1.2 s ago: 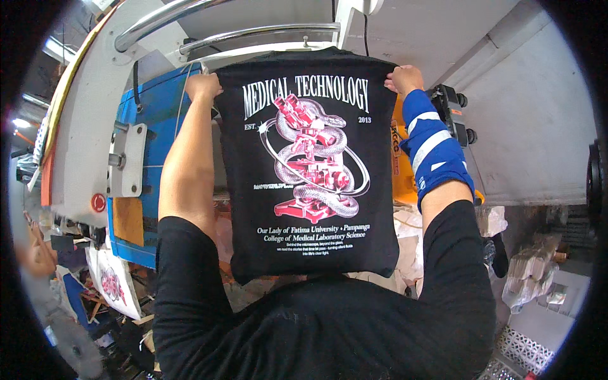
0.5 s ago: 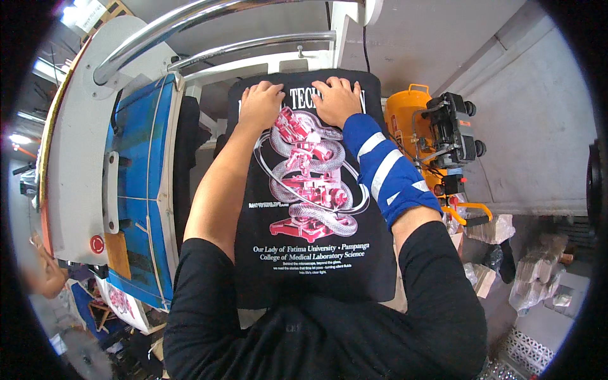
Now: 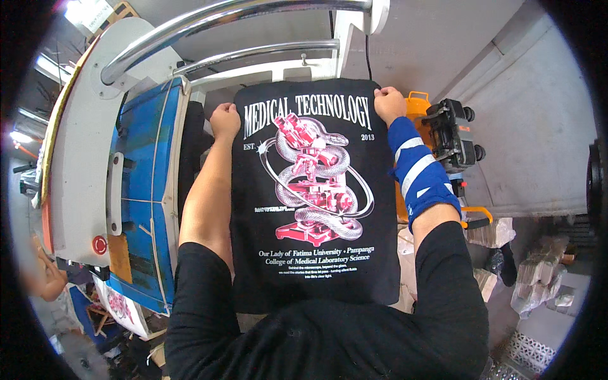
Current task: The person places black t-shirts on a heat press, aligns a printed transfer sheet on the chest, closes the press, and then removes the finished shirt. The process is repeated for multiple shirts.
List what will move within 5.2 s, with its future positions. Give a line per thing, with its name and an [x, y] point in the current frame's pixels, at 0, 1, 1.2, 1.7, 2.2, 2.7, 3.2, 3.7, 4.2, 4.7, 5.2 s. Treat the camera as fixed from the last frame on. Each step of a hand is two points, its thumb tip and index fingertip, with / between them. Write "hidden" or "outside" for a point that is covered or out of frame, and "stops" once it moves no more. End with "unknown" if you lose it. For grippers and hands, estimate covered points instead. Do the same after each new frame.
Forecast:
black t-shirt with Medical Technology print: [313, 188] [314, 263] [298, 346] outside outside [308, 336] [312, 286] [314, 203] [314, 210] [315, 207] [312, 202]
left hand: [232, 105]/[229, 106] [190, 374]/outside unknown
right hand: [376, 90]/[380, 92] [418, 127]/[412, 114] [554, 308]/[566, 302] unknown

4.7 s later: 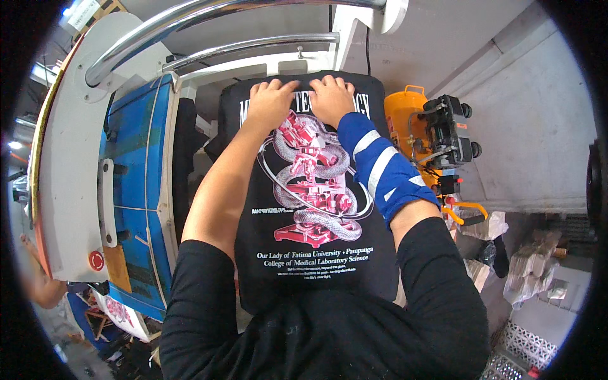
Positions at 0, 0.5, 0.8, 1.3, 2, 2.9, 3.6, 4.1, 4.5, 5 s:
black t-shirt with Medical Technology print: [313, 186] [310, 182] [310, 187] [310, 185] [313, 212] stops
blue and white heat press head: [106, 195] [106, 195] [106, 195] [106, 195] [106, 195] [106, 195] [123, 215] [160, 246] [194, 204] [306, 157]
left hand: [293, 98]/[294, 86] [229, 92]/[221, 100] [224, 94]/[221, 96] [267, 97]/[269, 90] [291, 277]/[294, 260] [111, 277]/[100, 269] [125, 254]/[95, 248] [193, 281]/[160, 274] [212, 337]/[209, 336] [194, 323]/[197, 325]
right hand: [309, 96]/[310, 87] [374, 82]/[377, 84] [375, 77]/[375, 79] [329, 102]/[332, 86] [343, 275]/[351, 252] [309, 276]/[316, 254] [319, 269]/[318, 253] [315, 282]/[326, 262] [186, 289]/[235, 279] [375, 233]/[435, 210]

